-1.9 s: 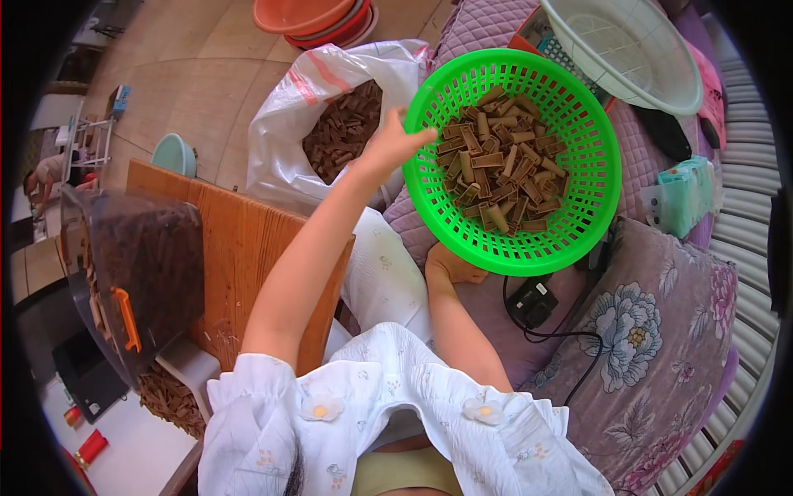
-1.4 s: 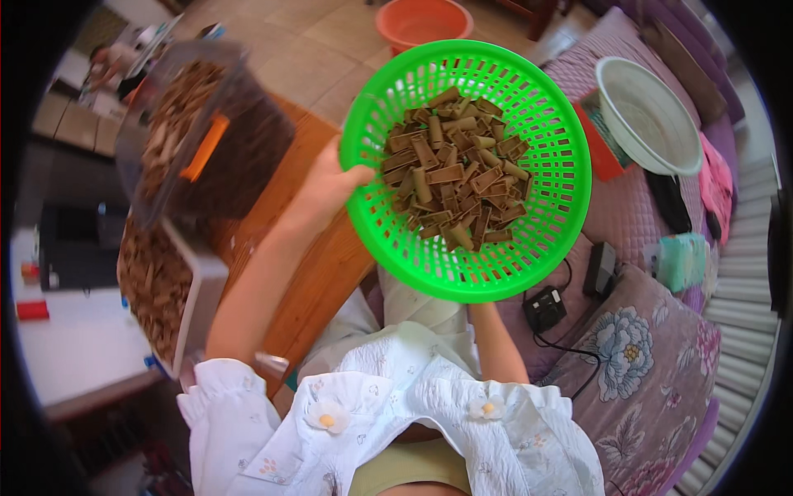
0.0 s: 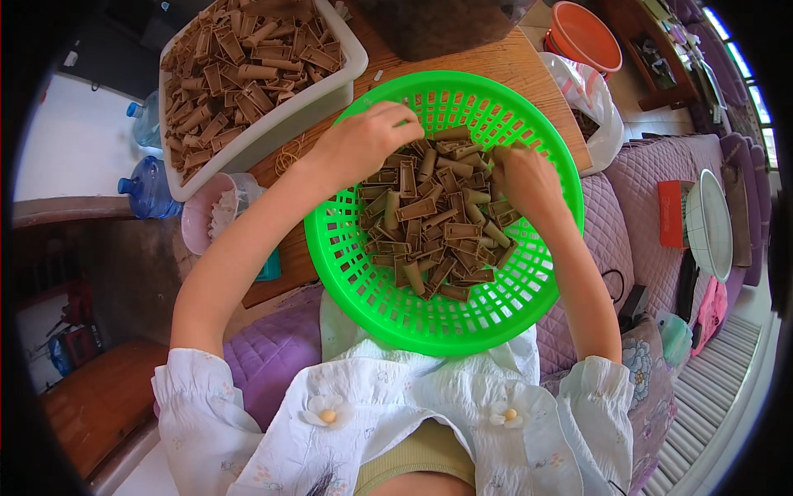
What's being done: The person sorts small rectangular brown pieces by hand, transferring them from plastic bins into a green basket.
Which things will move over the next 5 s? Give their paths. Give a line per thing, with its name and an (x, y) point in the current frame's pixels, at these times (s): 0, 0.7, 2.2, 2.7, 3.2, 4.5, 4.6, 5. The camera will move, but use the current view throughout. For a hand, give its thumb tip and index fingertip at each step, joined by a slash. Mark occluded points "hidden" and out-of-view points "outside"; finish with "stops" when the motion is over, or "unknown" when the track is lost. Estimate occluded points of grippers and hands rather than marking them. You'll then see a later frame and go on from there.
handful of brown pieces: hidden hidden hidden (410, 125) hidden (445, 120) stops
handful of brown pieces: hidden (484, 151) (454, 135) (518, 101) (500, 103) hidden hidden (483, 183)
left hand: (387, 138)/(413, 132) (414, 165)/(429, 143) (424, 167)/(427, 135) (416, 104)/(422, 104) (420, 125)/(432, 119) (443, 118)/(460, 107) (441, 118)/(454, 112) (448, 124)/(444, 125)
right hand: (502, 172)/(505, 168) (474, 155)/(473, 146) (449, 152)/(451, 121) (509, 80)/(502, 83) (487, 110)/(484, 100) (481, 198)/(493, 173) (481, 200)/(492, 171) (487, 196)/(489, 167)

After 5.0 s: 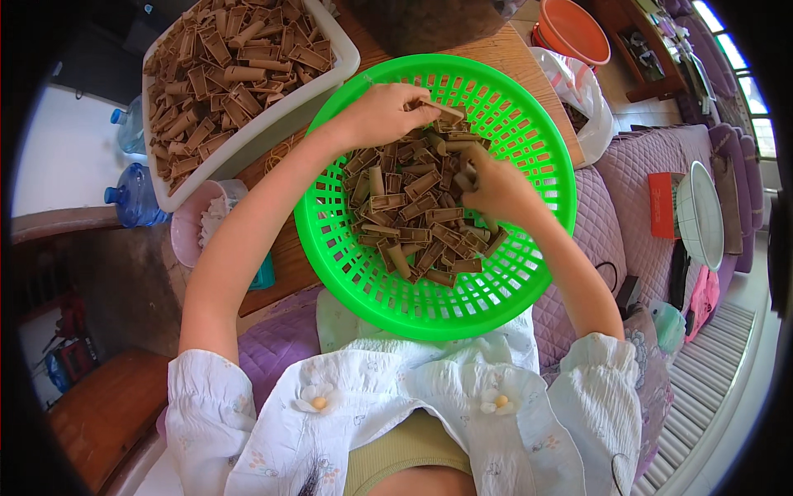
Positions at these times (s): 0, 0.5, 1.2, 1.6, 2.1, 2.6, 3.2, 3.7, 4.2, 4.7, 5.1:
handful of brown pieces: (424, 108) (415, 119) (423, 129) (426, 168) (429, 137) (392, 194) (398, 157) (148, 52) (181, 38) hidden hidden
handful of brown pieces: (468, 177) (534, 151) (494, 194) (495, 197) (471, 185) (475, 205) (535, 136) (295, 1) outside hidden hidden
left hand: (432, 115)/(427, 116) (419, 107)/(425, 113) (425, 131)/(435, 133) (429, 195)/(417, 169) (424, 152)/(439, 132) (396, 213)/(417, 212) (420, 170)/(436, 167) (136, 29)/(131, 31) (180, 34)/(183, 27) (139, 40)/(170, 23) (145, 26)/(152, 19)
right hand: (473, 191)/(474, 160) (522, 114)/(509, 111) (491, 211)/(483, 201) (496, 217)/(481, 206) (472, 210)/(451, 185) (483, 232)/(459, 215) (552, 123)/(500, 114) outside outside (155, 33)/(164, 21) (235, 5)/outside

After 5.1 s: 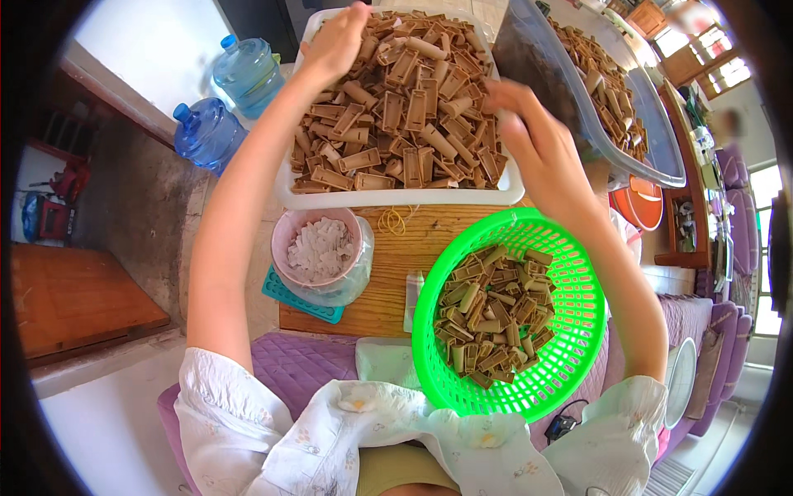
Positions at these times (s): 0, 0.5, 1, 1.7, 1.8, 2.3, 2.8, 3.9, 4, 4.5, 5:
handful of brown pieces: hidden hidden hidden hidden hidden hidden hidden (517, 252) (519, 247) (510, 266) (508, 265)
handful of brown pieces: hidden hidden hidden (570, 275) (542, 285) (568, 279) (532, 288) (555, 266) (546, 266) (529, 270) (569, 269)
left hand: (363, 13)/(359, 5) (485, 273)/(484, 265) (503, 280)/(512, 267) (505, 274)/(517, 269) (508, 273)/(524, 262) (507, 281)/(519, 271) (487, 303)/(498, 298) (515, 261)/(517, 251) (522, 252)/(523, 245) (508, 265)/(516, 261) (504, 266)/(513, 261)
right hand: (499, 116)/(489, 92) (558, 303)/(563, 285) (519, 297)/(537, 298) (553, 280)/(561, 264) (534, 301)/(541, 279) (551, 286)/(555, 280) (529, 302)/(531, 278) (548, 269)/(553, 248) (543, 273)/(546, 253) (532, 278)/(530, 267) (559, 267)/(562, 250)

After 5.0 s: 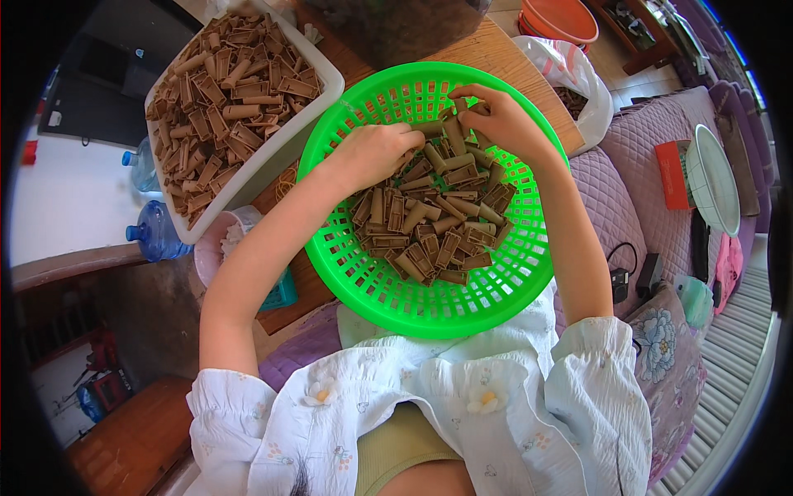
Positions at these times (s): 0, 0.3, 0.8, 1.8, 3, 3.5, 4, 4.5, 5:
handful of brown pieces: (410, 153) hidden hidden (396, 128) hidden (398, 122) (390, 116) (391, 166) (401, 139)
handful of brown pieces: (477, 114) (490, 119) (501, 113) (464, 165) (506, 109) (509, 100) (511, 105) (448, 158) (439, 159)
left hand: (407, 155)/(412, 146) (409, 154)/(414, 146) (398, 164)/(420, 149) (403, 132)/(396, 122) (395, 181)/(415, 149) (408, 136)/(398, 118) (404, 128)/(402, 118) (381, 178)/(393, 161) (412, 150)/(407, 139)
right hand: (461, 118)/(457, 100) (472, 98)/(460, 92) (480, 93)/(473, 81) (448, 165)/(434, 161) (502, 84)/(498, 80) (509, 90)/(489, 62) (510, 81)/(501, 70) (452, 166)/(429, 155) (447, 176)/(422, 165)

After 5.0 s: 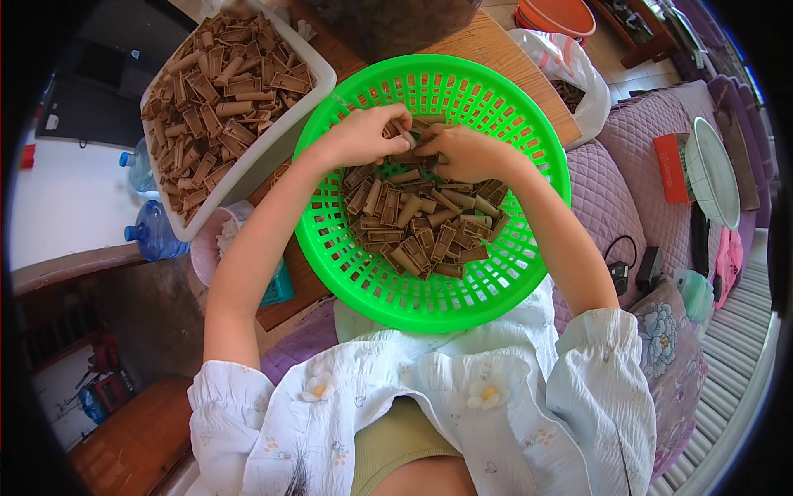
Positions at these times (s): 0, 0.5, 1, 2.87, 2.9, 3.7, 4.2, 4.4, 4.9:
handful of brown pieces: (398, 133) (387, 111) (386, 8) hidden hidden hidden hidden hidden hidden
handful of brown pieces: (436, 151) (496, 125) outside hidden hidden hidden hidden hidden hidden
handful of brown pieces: hidden hidden hidden hidden hidden (489, 94) (397, 104) (358, 125) (374, 125)
left hand: (408, 143)/(404, 132) (412, 101)/(411, 93) outside (494, 161)/(498, 155) (494, 167)/(499, 161) (483, 103)/(480, 99) (408, 101)/(415, 105) (363, 120)/(376, 100) (358, 91)/(393, 97)
right hand: (444, 168)/(419, 158) (473, 125)/(448, 109) outside outside outside (644, 358)/(631, 361) (504, 118)/(497, 111) (483, 128)/(474, 118) (466, 162)/(458, 147)

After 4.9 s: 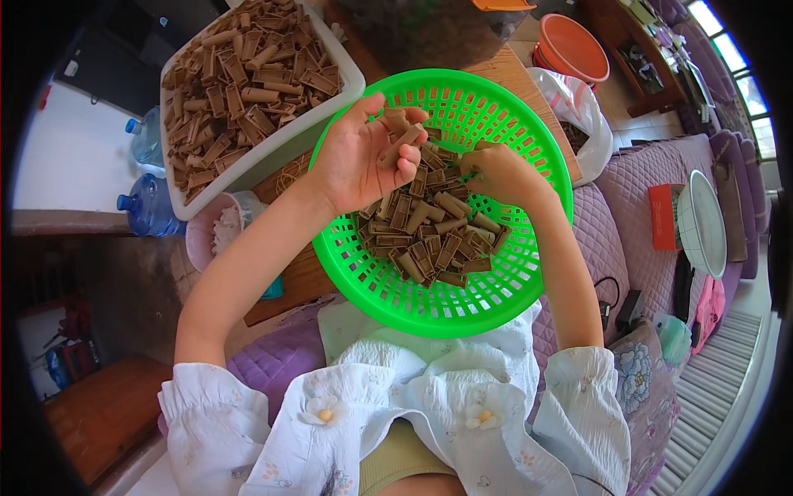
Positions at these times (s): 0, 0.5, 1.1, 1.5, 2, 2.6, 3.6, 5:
handful of brown pieces: (399, 138) (393, 154) (394, 158) (388, 157) (382, 156) (386, 160) (408, 152) (404, 161)
handful of brown pieces: hidden hidden hidden hidden hidden (411, 208) (456, 139) (445, 197)
left hand: (390, 102)/(422, 114) (400, 123)/(412, 131) (398, 128)/(403, 134) (392, 132)/(393, 131) (397, 137)/(388, 131) (399, 134)/(391, 130) (418, 164)/(413, 150) (422, 181)/(418, 173)
right hand: (472, 187)/(466, 172) (476, 168)/(480, 163) (420, 155)/(415, 145) (433, 174)/(418, 159) (420, 183)/(408, 163) (409, 221)/(403, 194) (457, 140)/(445, 142) (447, 200)/(434, 188)

